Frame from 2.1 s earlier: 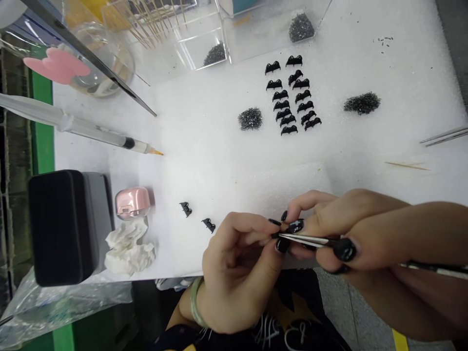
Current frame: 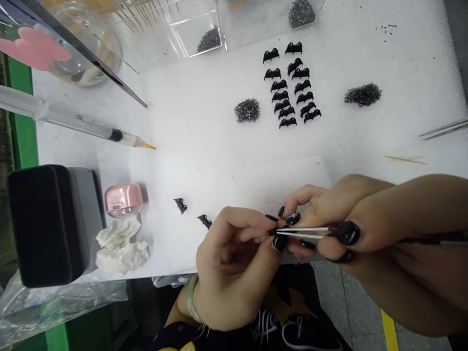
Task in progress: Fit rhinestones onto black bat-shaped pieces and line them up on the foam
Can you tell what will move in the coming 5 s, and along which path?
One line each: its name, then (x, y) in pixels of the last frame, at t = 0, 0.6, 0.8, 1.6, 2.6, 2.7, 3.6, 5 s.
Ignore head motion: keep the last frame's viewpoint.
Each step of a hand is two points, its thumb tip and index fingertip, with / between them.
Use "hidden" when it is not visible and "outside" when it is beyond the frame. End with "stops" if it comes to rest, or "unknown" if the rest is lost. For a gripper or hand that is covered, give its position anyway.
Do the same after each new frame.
metal tweezers with yellow end: (377, 237) (372, 230) (372, 233) (392, 193) (377, 156) (377, 157) (365, 239) (375, 217)
black bat-shaped piece: (278, 232) (278, 231) (278, 232) (281, 233) (282, 257) (283, 252) (282, 236) (285, 237)
left hand: (282, 239)/(284, 226) (283, 238)/(285, 227) (283, 238)/(284, 226) (277, 237)/(285, 228) (281, 249)/(292, 237) (285, 250)/(298, 230) (285, 242)/(278, 226) (289, 242)/(281, 233)

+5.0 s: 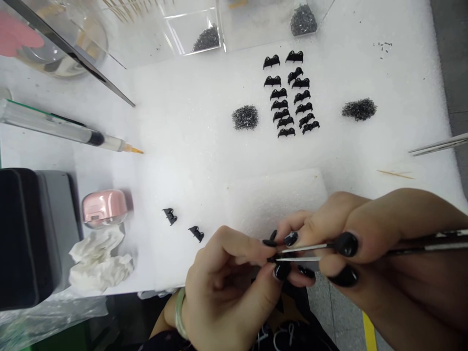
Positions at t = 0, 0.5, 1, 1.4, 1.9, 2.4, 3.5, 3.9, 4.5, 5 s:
metal tweezers with yellow end: (380, 248) (387, 242) (389, 222) (393, 222) (400, 225) (397, 221) (404, 217) (404, 214) (390, 216) (389, 211)
left hand: (286, 259)/(280, 255) (288, 276)/(291, 263) (276, 261)/(279, 259) (281, 265)/(282, 265) (278, 259)/(275, 261) (278, 260)/(272, 263) (279, 264)/(283, 268) (279, 265)/(284, 266) (281, 259)/(284, 260) (283, 262)/(292, 266)

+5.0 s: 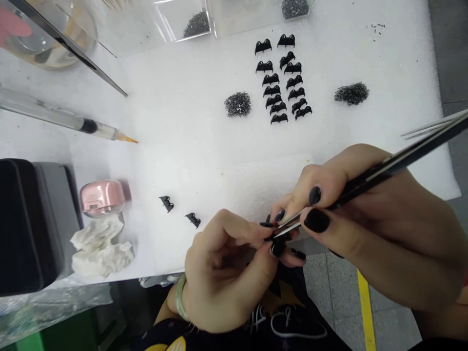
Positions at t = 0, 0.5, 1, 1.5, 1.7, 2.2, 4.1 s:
metal tweezers with yellow end: (369, 179) (383, 181) hidden (374, 284) (382, 311) (347, 21) (299, 118)
black bat-shaped piece: (276, 237) (275, 236) (275, 234) (286, 259) (294, 281) (313, 49) (309, 38)
left hand: (276, 242)/(281, 240) (272, 241)/(276, 242) (269, 241)/(274, 242) (272, 263)/(269, 266) (286, 284)/(277, 260) (166, 236)/(169, 218) unknown
right hand: (299, 217)/(331, 213) (303, 216)/(334, 215) (360, 185)/(382, 191) (296, 246)/(277, 263) (298, 299)/(285, 291) (310, 49)/(321, 48) (264, 130)/(251, 114)

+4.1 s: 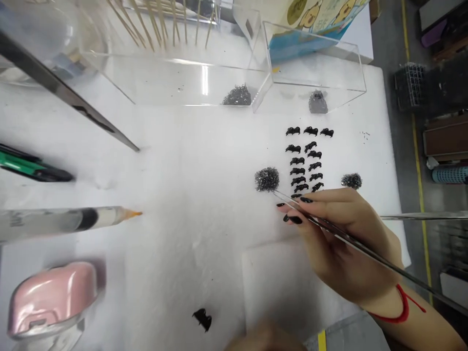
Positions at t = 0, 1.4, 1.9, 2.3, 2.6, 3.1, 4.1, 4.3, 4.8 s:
metal tweezers with yellow end: (351, 241) (353, 210) (353, 213) (364, 257) (358, 269) (370, 273) (357, 269) (358, 268) (378, 280)
right hand: (294, 215)/(296, 214) (305, 206)/(306, 200) (306, 212)/(314, 202) (303, 271)/(316, 291) (287, 273)/(299, 299) (288, 280)/(300, 304) (290, 290)/(296, 287) (289, 287)/(294, 285) (316, 317)/(334, 329)

